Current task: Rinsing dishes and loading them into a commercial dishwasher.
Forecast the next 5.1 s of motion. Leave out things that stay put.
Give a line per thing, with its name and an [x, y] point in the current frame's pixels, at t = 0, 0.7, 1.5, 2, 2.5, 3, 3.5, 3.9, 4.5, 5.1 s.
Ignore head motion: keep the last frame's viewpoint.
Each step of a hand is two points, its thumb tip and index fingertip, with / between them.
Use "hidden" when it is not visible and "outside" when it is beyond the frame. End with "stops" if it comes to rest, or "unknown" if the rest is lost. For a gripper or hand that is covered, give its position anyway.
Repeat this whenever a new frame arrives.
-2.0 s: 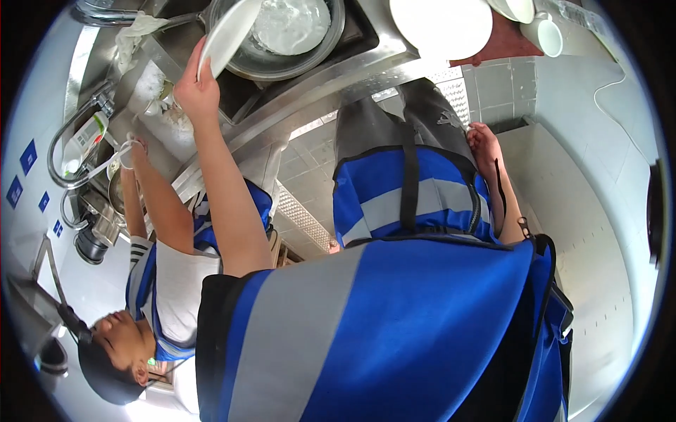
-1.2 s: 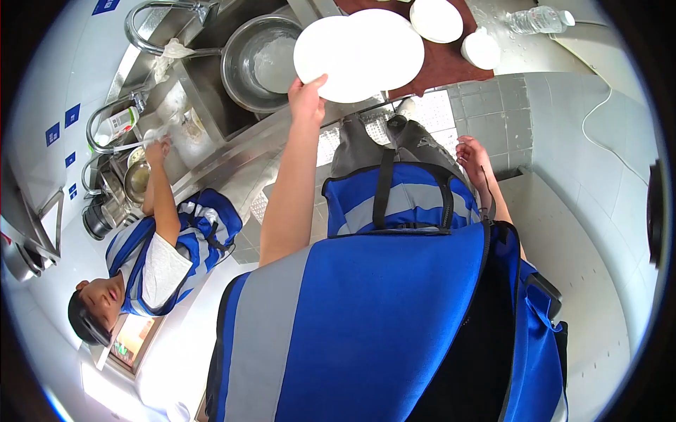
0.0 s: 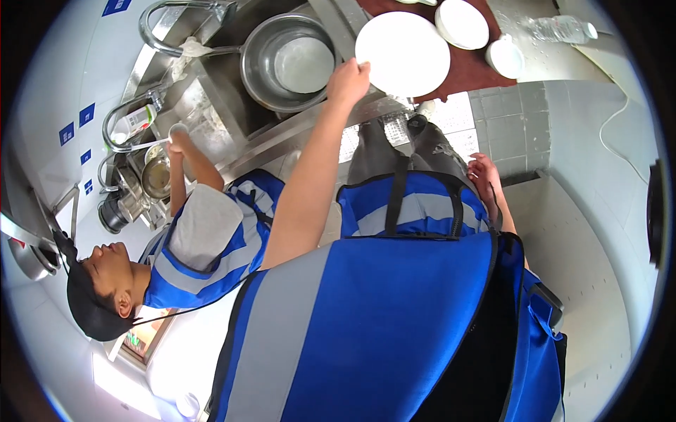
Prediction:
white plate: [402, 55] [421, 51] stops
white plate: [304, 65] [311, 65] [312, 62] [309, 55] [289, 53] [307, 52] [267, 50] [235, 63] [349, 53] [385, 44]
left hand: [367, 64]/[355, 72] [292, 77]/[283, 78] [297, 72]/[291, 74] [306, 66]/[305, 64] [287, 69]/[282, 65] [303, 68]/[300, 64] [263, 65]/[259, 59] [221, 87]/[218, 66] [331, 66]/[322, 59] [346, 45]/[341, 43]
right hand: [479, 157]/[472, 156] [470, 196]/[467, 197] [452, 193]/[449, 195] [456, 189]/[454, 191] [453, 182]/[451, 184] [453, 181]/[451, 183] [450, 169]/[446, 172] [460, 154]/[455, 155] [486, 183]/[478, 183] [459, 168]/[455, 167]

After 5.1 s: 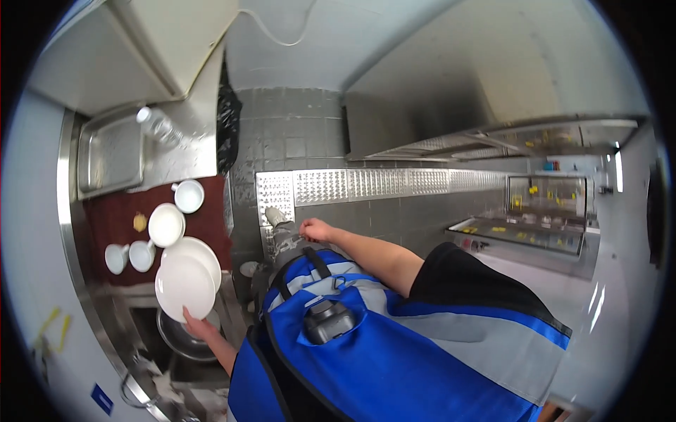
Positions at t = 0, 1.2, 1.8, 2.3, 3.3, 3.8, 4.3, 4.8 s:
white plate: [185, 288] [188, 265] stops
white cup with handle: hidden hidden [222, 337] [217, 326] [187, 300] [180, 325] [205, 349] [202, 359]
left hand: [185, 308]/[184, 305] [198, 285]/[200, 285] [225, 338]/[207, 336] [210, 327]/[208, 324] [193, 293]/[190, 306] [188, 322]/[179, 335] [214, 355]/[198, 356] [212, 356]/[203, 367]
right hand: [301, 232]/[301, 234] [302, 218]/[303, 220] [303, 238]/[305, 239] [309, 258]/[311, 259] [310, 256]/[313, 257] [303, 256]/[304, 257] [272, 253]/[274, 254] [253, 256]/[257, 255]

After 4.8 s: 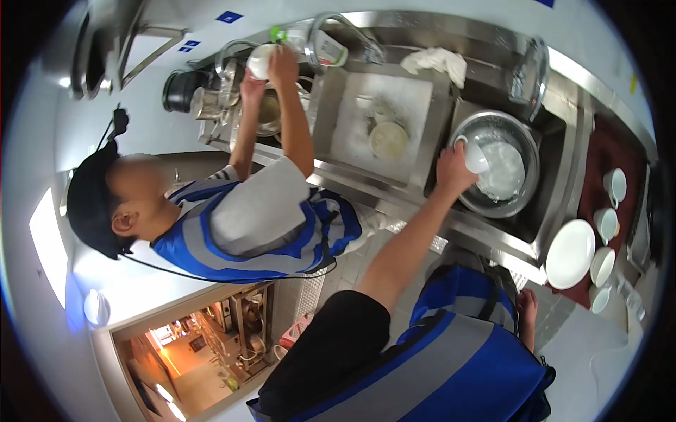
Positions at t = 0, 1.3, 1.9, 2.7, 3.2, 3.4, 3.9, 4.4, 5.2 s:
white cup with handle: [474, 157] [544, 216] [569, 232] [621, 261] [642, 218] [633, 203] [624, 195] [625, 200] [625, 200]
left hand: [473, 175]/[463, 148] [535, 236]/[542, 193] [554, 246]/[567, 208] [478, 175]/[471, 165] [461, 221]/[456, 205] [455, 252]/[443, 238] [443, 287]/[434, 275] [478, 186]/[478, 180] [472, 168]/[466, 164]
right hand: [525, 290]/[522, 292] [530, 233]/[577, 199] [557, 239]/[596, 212] [617, 260]/[644, 256] [632, 217]/[651, 211] [624, 203]/[642, 194] [614, 199]/[632, 183] [619, 296]/[630, 293] [466, 345]/[476, 343]

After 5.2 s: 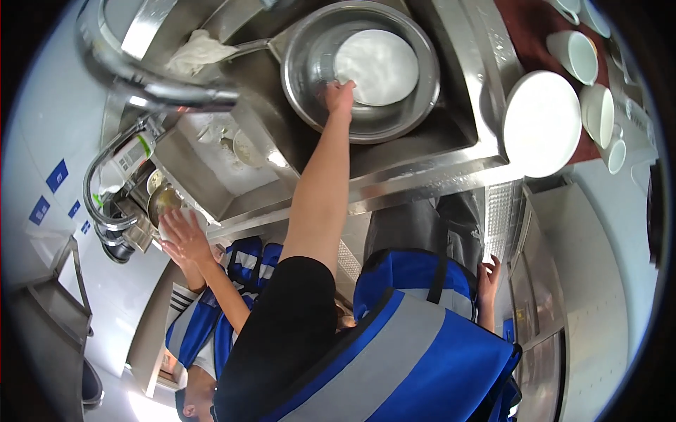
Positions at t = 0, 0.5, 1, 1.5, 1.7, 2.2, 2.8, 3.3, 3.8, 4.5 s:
white plate: [376, 68] [387, 69] [382, 57] [352, 79] [366, 74] [353, 62] [356, 59] [324, 88] [310, 107] [305, 103]
left hand: [355, 84]/[347, 84] [371, 85]/[357, 79] [362, 75]/[368, 68] [339, 99]/[342, 90] [348, 94]/[352, 86] [346, 87]/[348, 78] [348, 84]/[349, 75] [313, 110]/[309, 96] [282, 123]/[283, 103] [276, 122]/[277, 107]
right hand: [483, 266]/[494, 255] [503, 246]/[511, 234] [516, 240]/[522, 229] [514, 235]/[519, 225] [512, 237]/[517, 227] [509, 240]/[515, 229] [508, 241]/[514, 231] [513, 223]/[520, 213] [536, 201]/[539, 190] [535, 206]/[540, 195]

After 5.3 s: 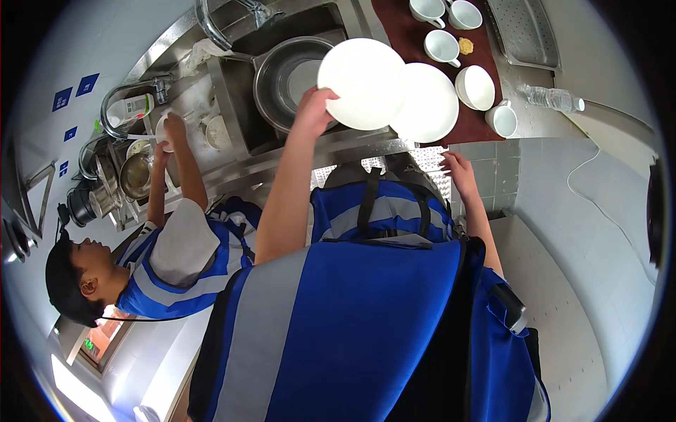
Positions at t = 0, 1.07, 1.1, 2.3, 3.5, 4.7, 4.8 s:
white plate: [362, 83] [414, 100] [414, 99] [426, 101] stops
white plate: [304, 81] [304, 81] [304, 81] [320, 86] [290, 81] [272, 89] [270, 93]
left hand: [336, 95]/[340, 86] [394, 105]/[379, 99] [393, 103]/[379, 99] [307, 99]/[298, 98] [288, 95]/[288, 90] [264, 95]/[262, 87] [261, 96]/[260, 86]
right hand: [448, 155]/[443, 156] [443, 136]/[439, 142] [443, 135]/[439, 142] [448, 216]/[444, 218] [417, 197]/[412, 199] [416, 176]/[411, 180] [425, 174]/[419, 177]

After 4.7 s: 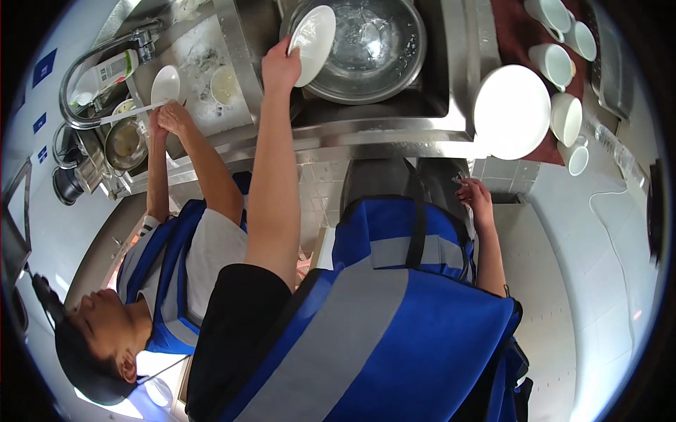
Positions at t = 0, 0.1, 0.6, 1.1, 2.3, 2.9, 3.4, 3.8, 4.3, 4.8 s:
white plate: [312, 45] [313, 53] [339, 65] [496, 112] [508, 115] stops
small white bowl: hidden hidden hidden hidden [325, 54] [325, 54] [325, 54] [327, 47] [338, 41] [360, 35]
left hand: [295, 49]/[291, 37] [293, 51]/[291, 37] [292, 62]/[280, 52] [451, 92]/[443, 77] [479, 116]/[455, 88] [430, 251]/[453, 185] [352, 75]/[348, 69] [340, 61]/[344, 63] [330, 60]/[327, 58] [365, 58]/[365, 49]
right hand: [470, 182]/[462, 182] [480, 181]/[471, 180] [524, 188]/[515, 185] [521, 165]/[519, 155] [520, 139]/[520, 125] [510, 159]/[505, 157] [497, 209]/[491, 206] [448, 239]/[449, 234] [453, 230]/[449, 227] [453, 237]/[449, 234]

